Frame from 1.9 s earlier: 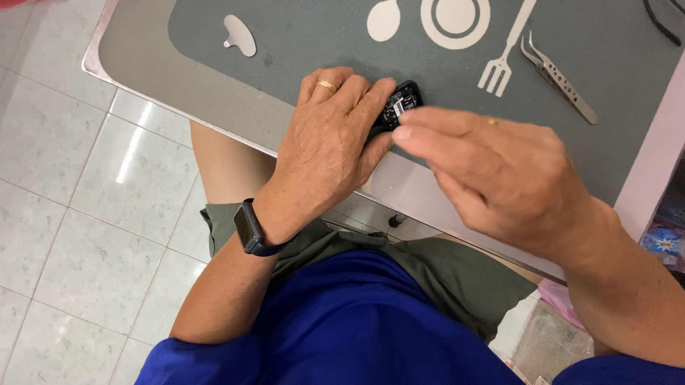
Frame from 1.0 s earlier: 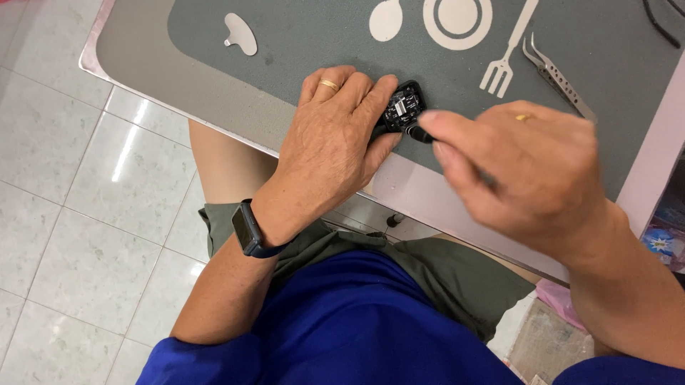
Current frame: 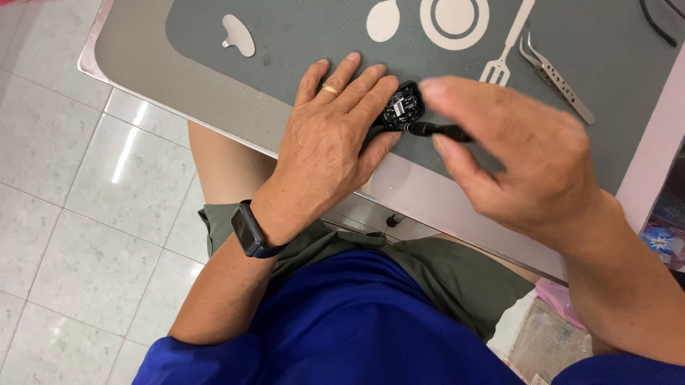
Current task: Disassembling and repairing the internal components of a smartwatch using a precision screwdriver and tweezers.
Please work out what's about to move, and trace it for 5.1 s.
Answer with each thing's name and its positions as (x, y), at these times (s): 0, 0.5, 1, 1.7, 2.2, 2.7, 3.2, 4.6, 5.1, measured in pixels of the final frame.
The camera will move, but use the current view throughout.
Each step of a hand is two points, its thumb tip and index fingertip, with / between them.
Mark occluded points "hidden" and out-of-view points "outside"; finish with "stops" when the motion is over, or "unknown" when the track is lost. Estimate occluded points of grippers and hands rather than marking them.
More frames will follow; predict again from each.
black precision screwdriver: (447, 132) (449, 133) (417, 135) (433, 135) (415, 134) (450, 134) (419, 133) (406, 126) (427, 121)
opened black smartwatch body: (400, 106) (401, 105) (400, 107) (400, 106) (399, 106) (401, 105) (399, 108) (386, 121) (399, 106)
right hand: (436, 128)/(432, 102) (432, 127)/(444, 110) (425, 133)/(423, 115) (424, 133)/(429, 107) (429, 134)/(422, 115) (422, 135)/(433, 99) (426, 130)/(426, 105) (427, 116)/(393, 100) (418, 124)/(424, 112)

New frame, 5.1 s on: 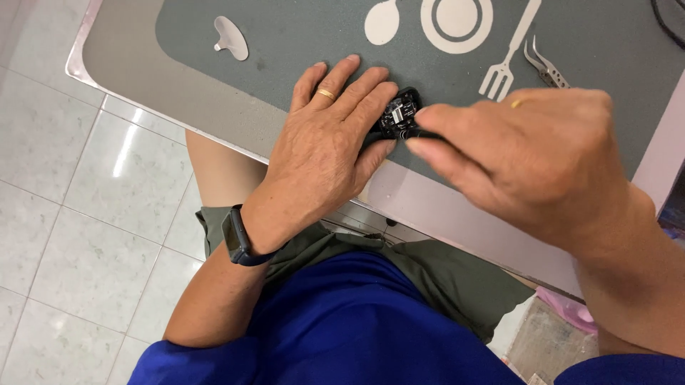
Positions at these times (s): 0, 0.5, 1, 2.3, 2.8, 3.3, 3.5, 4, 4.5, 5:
right hand: (416, 136)/(422, 125) (416, 142)/(405, 128) (442, 137)/(409, 130) (463, 118)/(431, 98) (473, 122)/(441, 106) (462, 127)/(431, 99) (464, 133)/(426, 111) (420, 121)/(423, 105) (437, 133)/(426, 113) (448, 128)/(422, 125)

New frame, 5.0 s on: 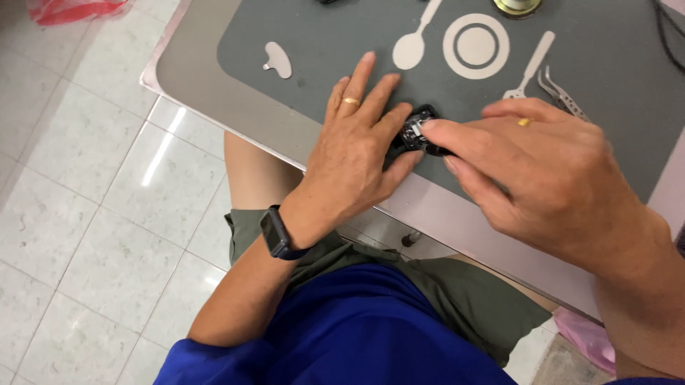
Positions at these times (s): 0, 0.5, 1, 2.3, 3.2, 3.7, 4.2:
black precision screwdriver: (439, 151) (444, 148) (437, 151) (457, 149) (461, 151) (468, 156) (479, 142)
left hand: (418, 152)/(407, 111) (312, 275)/(307, 243) (252, 207)/(261, 207) (318, 134)/(289, 64) (352, 132)/(344, 83) (419, 148)/(407, 109) (418, 145)/(419, 102)
right hand: (460, 137)/(436, 133) (463, 129)/(435, 130) (453, 138)/(432, 127) (452, 142)/(441, 121) (463, 141)/(440, 124) (448, 137)/(437, 106) (451, 129)/(460, 107)

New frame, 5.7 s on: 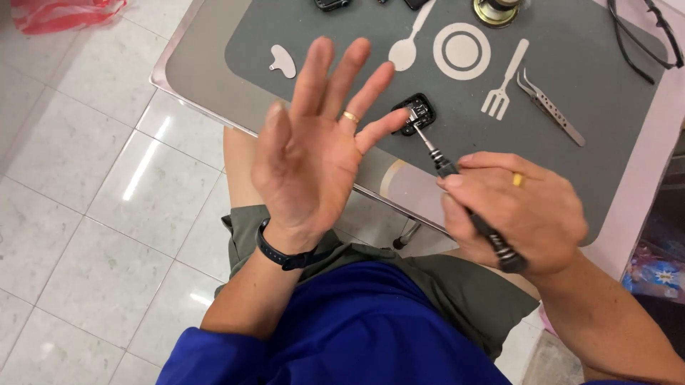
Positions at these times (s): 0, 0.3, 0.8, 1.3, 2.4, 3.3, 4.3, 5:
black precision screwdriver: (467, 202) (456, 193) (448, 187) (464, 180) (472, 169) (467, 172) (472, 206) (507, 167)
left hand: (279, 108)/(325, 44) (273, 115)/(323, 46) (297, 143)/(326, 51) (233, 109)/(305, 40) (269, 118)/(326, 43) (241, 88)/(321, 39) (254, 86)/(334, 46) (313, 133)/(386, 62)
right hand: (455, 187)/(450, 186) (443, 183)/(441, 182) (436, 173)/(434, 171) (444, 162)/(445, 166) (455, 165)/(457, 153) (449, 169)/(447, 161) (466, 201)/(448, 197) (456, 141)/(461, 134)

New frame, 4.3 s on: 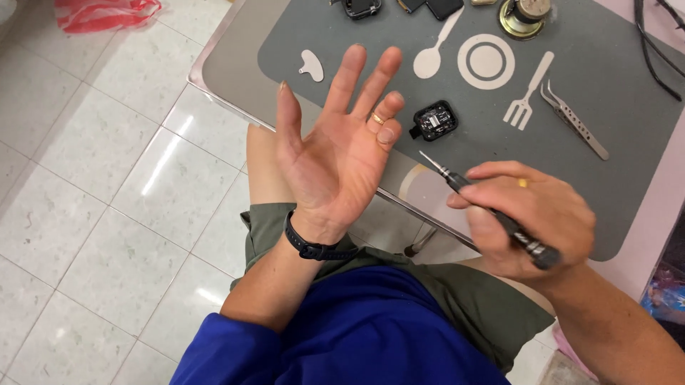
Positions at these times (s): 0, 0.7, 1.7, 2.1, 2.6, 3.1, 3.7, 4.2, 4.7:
black precision screwdriver: (488, 210) (524, 175) (489, 192) (591, 149) (546, 137) (502, 147) (488, 140) (489, 138) (452, 126)
left hand: (285, 86)/(361, 52) (339, 132)/(411, 68) (352, 104)/(409, 69) (430, 151)/(419, 95) (429, 144)/(434, 105) (431, 143)/(437, 102) (434, 138)/(435, 104) (434, 141)/(435, 104) (430, 144)/(431, 96)
right hand: (482, 203)/(464, 200) (474, 148)/(479, 141) (463, 172)/(448, 164) (591, 119)/(562, 141) (521, 136)/(540, 136) (484, 133)/(511, 150) (476, 128)/(487, 107) (473, 126)/(476, 107) (450, 125)/(447, 105)

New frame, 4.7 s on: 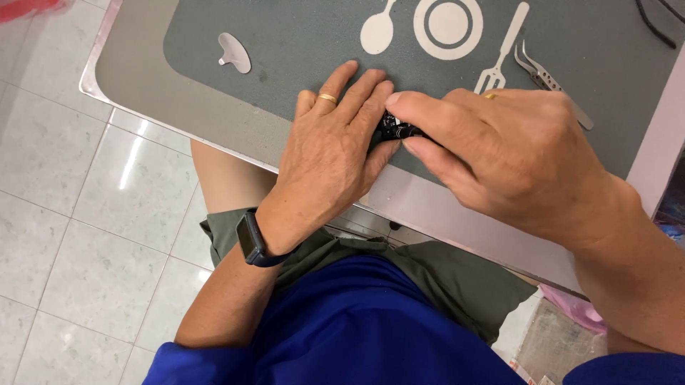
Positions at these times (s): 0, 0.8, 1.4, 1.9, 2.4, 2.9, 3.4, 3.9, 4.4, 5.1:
black precision screwdriver: (413, 130) (428, 142) (432, 142) (424, 138) (428, 140) (423, 143) (432, 138) (413, 140) (438, 133) (427, 136)
right hand: (411, 127)/(404, 105) (415, 131)/(406, 112) (408, 132)/(415, 108) (419, 124)/(400, 104) (406, 130)/(405, 108) (394, 142)/(401, 106) (414, 135)/(398, 117) (416, 135)/(398, 111) (417, 124)/(405, 106) (419, 126)/(404, 115)

